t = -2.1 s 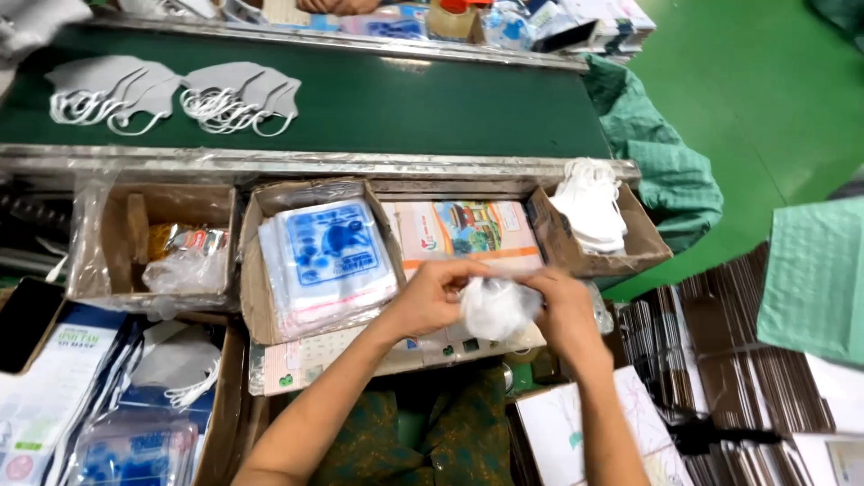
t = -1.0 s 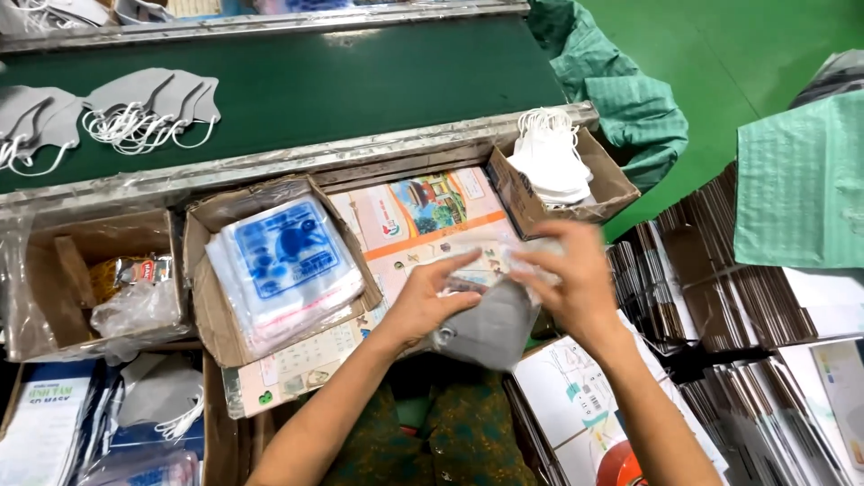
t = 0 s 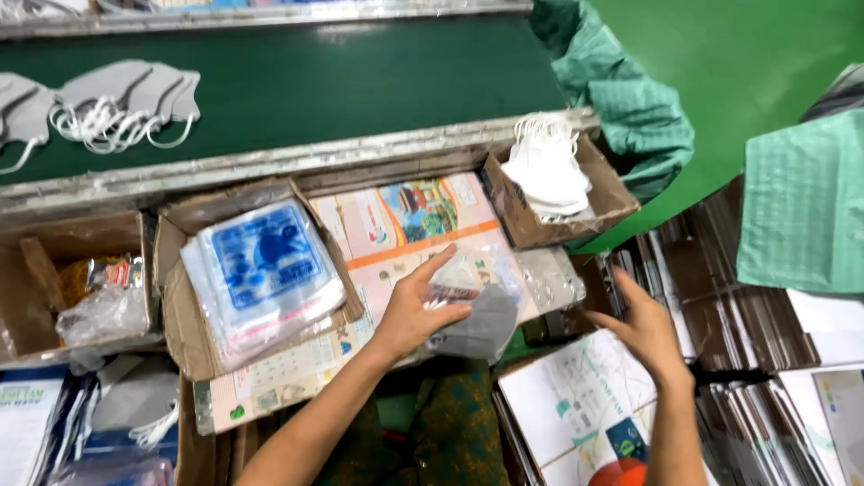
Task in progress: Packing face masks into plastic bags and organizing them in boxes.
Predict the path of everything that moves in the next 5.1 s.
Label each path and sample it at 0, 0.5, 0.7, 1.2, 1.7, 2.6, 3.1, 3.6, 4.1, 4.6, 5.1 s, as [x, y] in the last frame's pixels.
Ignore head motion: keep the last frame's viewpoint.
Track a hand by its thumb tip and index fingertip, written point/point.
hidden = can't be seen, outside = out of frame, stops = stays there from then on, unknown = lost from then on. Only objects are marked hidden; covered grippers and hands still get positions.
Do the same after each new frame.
grey masks in clear bag: [473, 319] [478, 331] [464, 279] [487, 57] stops
stack of grey masks: [126, 103] [126, 103] [126, 103] [244, 73] [419, 177] [413, 268] [425, 299] [425, 339] [438, 308] [383, 308] [404, 339]
clear plastic bag: hidden hidden hidden hidden hidden hidden hidden hidden [263, 269] [356, 289] [423, 318]
left hand: [466, 312]/[456, 248] [424, 277]/[442, 277] [424, 231]/[419, 241] [320, 88]/[238, 28] [403, 193]/[404, 157] [411, 304]/[402, 274] [437, 326]/[410, 271] [433, 347]/[441, 293] [288, 272]/[288, 277] [344, 290]/[345, 286] [424, 334]/[429, 304]
right hand: [594, 316]/[617, 269] [549, 298]/[532, 282] [542, 250]/[535, 260] [514, 156]/[536, 113] [499, 189]/[534, 129] [461, 292]/[529, 221] [437, 323]/[435, 285] [431, 330]/[429, 281] [441, 328]/[449, 313] [389, 314]/[397, 293] [454, 329]/[456, 309]

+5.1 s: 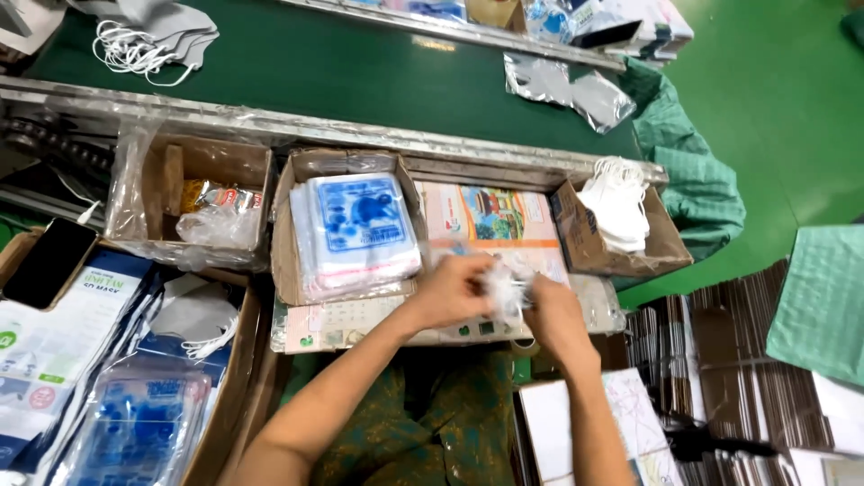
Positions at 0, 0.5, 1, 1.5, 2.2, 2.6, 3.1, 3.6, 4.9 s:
stack of grey masks: [504, 290] [531, 308] [522, 357] [546, 373] [519, 315] [534, 286] [523, 257] [555, 85] [651, 95]
stack of grey masks: [155, 38] [155, 38] [155, 38] [155, 38] [155, 38] [155, 38] [155, 38] [155, 38] [422, 221]
clear plastic bag: [497, 290] [529, 319] [522, 357] [547, 367] [519, 308] [534, 281] [523, 253] [557, 85] [651, 95]
left hand: [500, 301]/[507, 278] [508, 328]/[519, 305] [514, 342]/[526, 313] [518, 344]/[536, 288] [494, 311]/[495, 260] [509, 292]/[518, 255] [466, 227]/[474, 238] [372, 81]/[333, 7] [481, 285]/[495, 253]
right hand: [518, 308]/[525, 290] [523, 333]/[539, 314] [514, 357]/[519, 336] [581, 313]/[590, 301] [753, 306]/[744, 314] [567, 315]/[561, 274] [581, 269]/[567, 274] [570, 163]/[587, 139] [556, 256]/[558, 240]

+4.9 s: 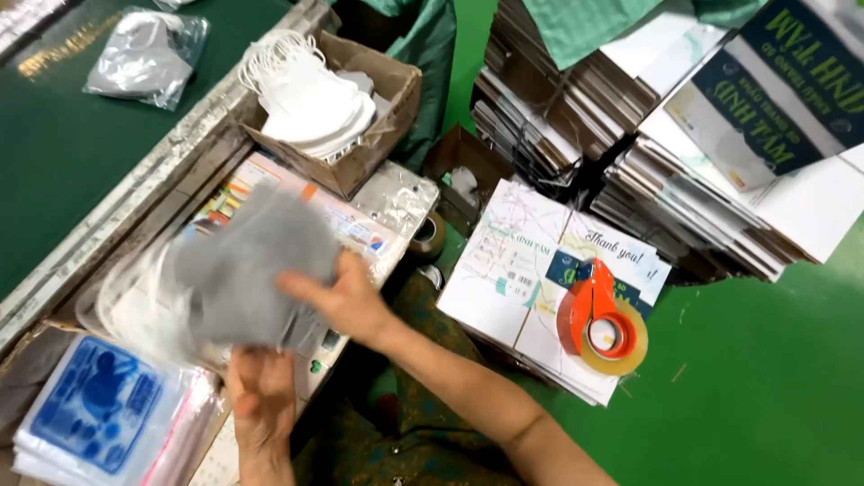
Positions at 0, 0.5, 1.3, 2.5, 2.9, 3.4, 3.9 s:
stack of grey masks: [229, 277] [250, 336] [348, 292] [308, 287] [278, 286] [251, 323] [250, 329]
clear plastic bag: hidden hidden hidden [59, 435] [170, 341] [152, 326] [218, 363]
left hand: [239, 403]/[253, 315] [289, 345]/[239, 308] [325, 319]/[317, 296] [170, 355]/[174, 353] [216, 340]/[223, 338] [247, 313]/[195, 274] [245, 369]/[169, 304]
right hand: [288, 276]/[284, 246] [310, 311]/[274, 246] [330, 301]/[296, 249] [298, 334]/[293, 298] [266, 324]/[263, 278] [255, 298]/[229, 279] [330, 301]/[320, 276]

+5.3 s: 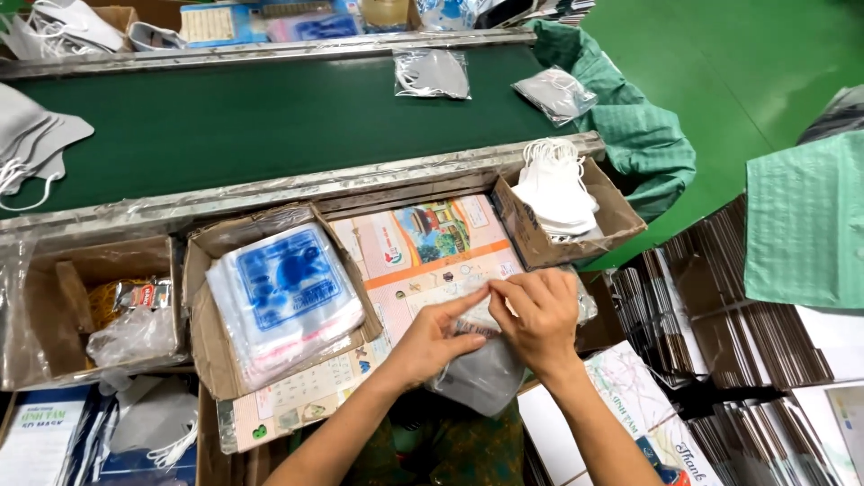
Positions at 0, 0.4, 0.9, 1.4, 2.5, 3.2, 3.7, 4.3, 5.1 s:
stack of grey masks: [479, 364] [464, 351] [488, 350] [474, 347] [476, 111] stops
stack of grey masks: [36, 142] [36, 142] [36, 142] [36, 142] [333, 167] [511, 292] [449, 326] [457, 356] [470, 331]
clear plastic bag: [479, 354] [464, 342] [488, 343] [473, 341] [476, 111] stops
left hand: [482, 342]/[488, 287] [459, 330]/[446, 276] [480, 320]/[480, 278] [414, 287]/[425, 294] [331, 194]/[339, 172] [480, 348]/[465, 301] [464, 358]/[446, 316] [464, 367]/[456, 347] [299, 294]/[299, 293]
right hand: [494, 290]/[497, 282] [645, 305]/[657, 288] [538, 326]/[524, 299] [541, 299]/[524, 304] [478, 248]/[501, 180] [526, 300]/[537, 273] [461, 353]/[464, 314] [457, 345]/[455, 294] [474, 355]/[482, 326]

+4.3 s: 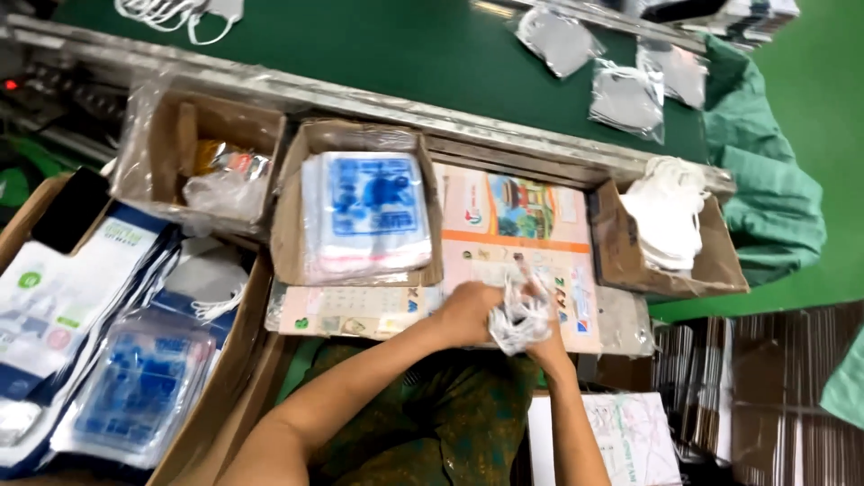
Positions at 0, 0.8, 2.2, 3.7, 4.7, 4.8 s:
stack of grey masks: [520, 317] [548, 298] [507, 373] [542, 310] [535, 243] [550, 175]
clear plastic bag: hidden [363, 206] [455, 398] [545, 302] [536, 232] [549, 165]
left hand: [512, 333]/[510, 312] [391, 203]/[390, 203] [570, 340]/[572, 311] [524, 301]/[521, 236] [507, 210]/[494, 193] [465, 146]/[458, 123]
right hand: [506, 312]/[523, 265] [525, 326]/[543, 304] unknown

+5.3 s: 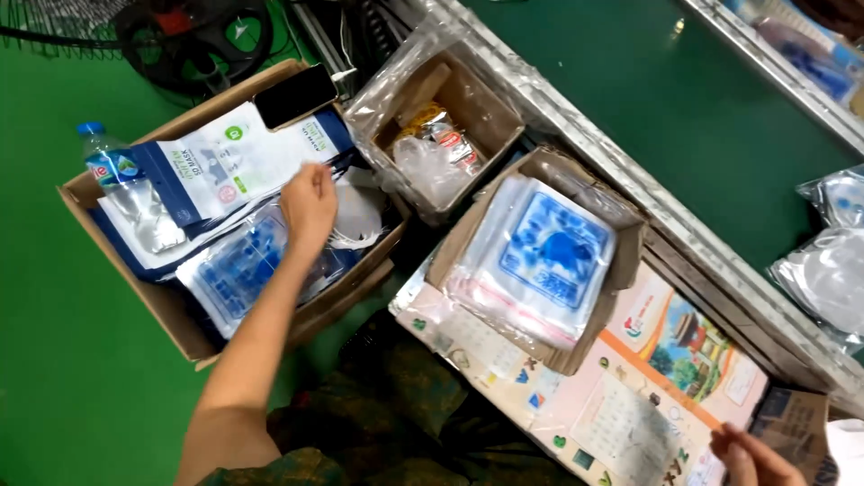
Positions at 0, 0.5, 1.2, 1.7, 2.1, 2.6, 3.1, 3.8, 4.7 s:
grey masks in clear bag: [355, 211] [365, 208] [568, 366] [659, 357] [816, 252] stops
stack of grey masks: [577, 27] [577, 27] [577, 27] [577, 27] [616, 66] [706, 154] outside [586, 396] outside
left hand: [339, 173]/[333, 172] [359, 208]/[348, 198] [524, 371]/[541, 328] [535, 321]/[548, 302] [625, 126]/[652, 31] [660, 153]/[673, 130] [588, 397]/[604, 361] [550, 419]/[566, 381] [544, 477]/[560, 465]
right hand: [740, 442]/[734, 431] [709, 464]/[701, 456] [575, 396]/[593, 350] [677, 378]/[695, 350] [812, 329]/[792, 312] [733, 424]/[775, 402] outside outside [568, 476]/[642, 461]

